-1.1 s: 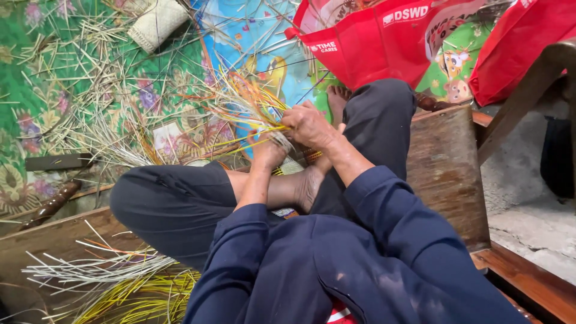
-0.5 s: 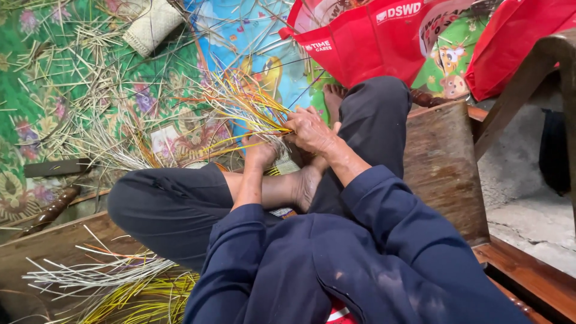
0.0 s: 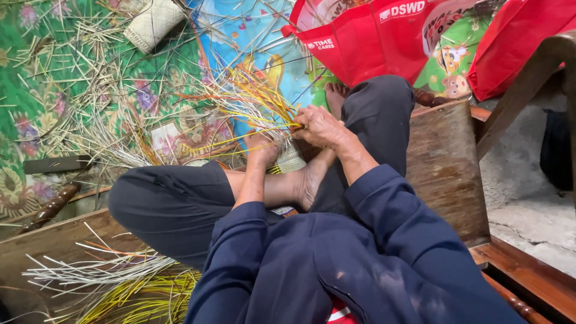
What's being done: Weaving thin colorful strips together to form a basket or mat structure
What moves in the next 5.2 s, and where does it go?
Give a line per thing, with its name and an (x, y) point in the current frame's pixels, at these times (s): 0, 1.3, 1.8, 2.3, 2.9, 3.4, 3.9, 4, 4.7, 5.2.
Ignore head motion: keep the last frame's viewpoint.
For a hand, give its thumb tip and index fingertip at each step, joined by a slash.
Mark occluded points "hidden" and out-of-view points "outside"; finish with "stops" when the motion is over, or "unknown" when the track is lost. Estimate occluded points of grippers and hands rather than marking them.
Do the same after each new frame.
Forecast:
left hand: (274, 142)/(274, 136) (248, 127)/(258, 137) (248, 127)/(262, 132) (285, 139)/(281, 136) (287, 140)/(285, 129) (287, 147)/(282, 146) (285, 143)/(285, 136) (302, 143)/(294, 147) (296, 142)/(287, 144) (296, 141)/(293, 137)
right hand: (295, 136)/(295, 130) (288, 139)/(290, 134) (284, 117)/(288, 129) (302, 143)/(297, 134) (287, 122)/(293, 125) (293, 127)/(297, 132) (295, 131)/(300, 130) (292, 128)/(296, 127) (295, 126)/(299, 127) (302, 124)/(304, 126)

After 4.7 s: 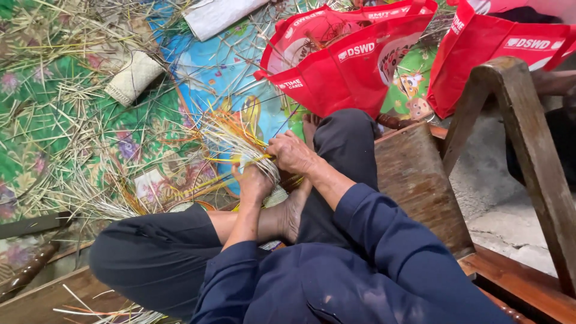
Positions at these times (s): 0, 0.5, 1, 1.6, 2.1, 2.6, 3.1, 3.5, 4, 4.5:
left hand: (275, 172)/(267, 175) (276, 170)/(272, 167) (273, 168)/(269, 169) (274, 171)/(274, 169) (275, 169)/(271, 169) (266, 159)/(270, 166) (273, 168)/(272, 172) (276, 169)/(273, 168) (274, 163)/(272, 168) (279, 165)/(273, 167)
right hand: (271, 158)/(275, 158) (277, 155)/(280, 157) (280, 159)/(281, 157) (276, 157)/(280, 155) (280, 162)/(282, 160) (279, 161)/(280, 160) (274, 151)/(276, 155) (282, 159)/(282, 157) stops

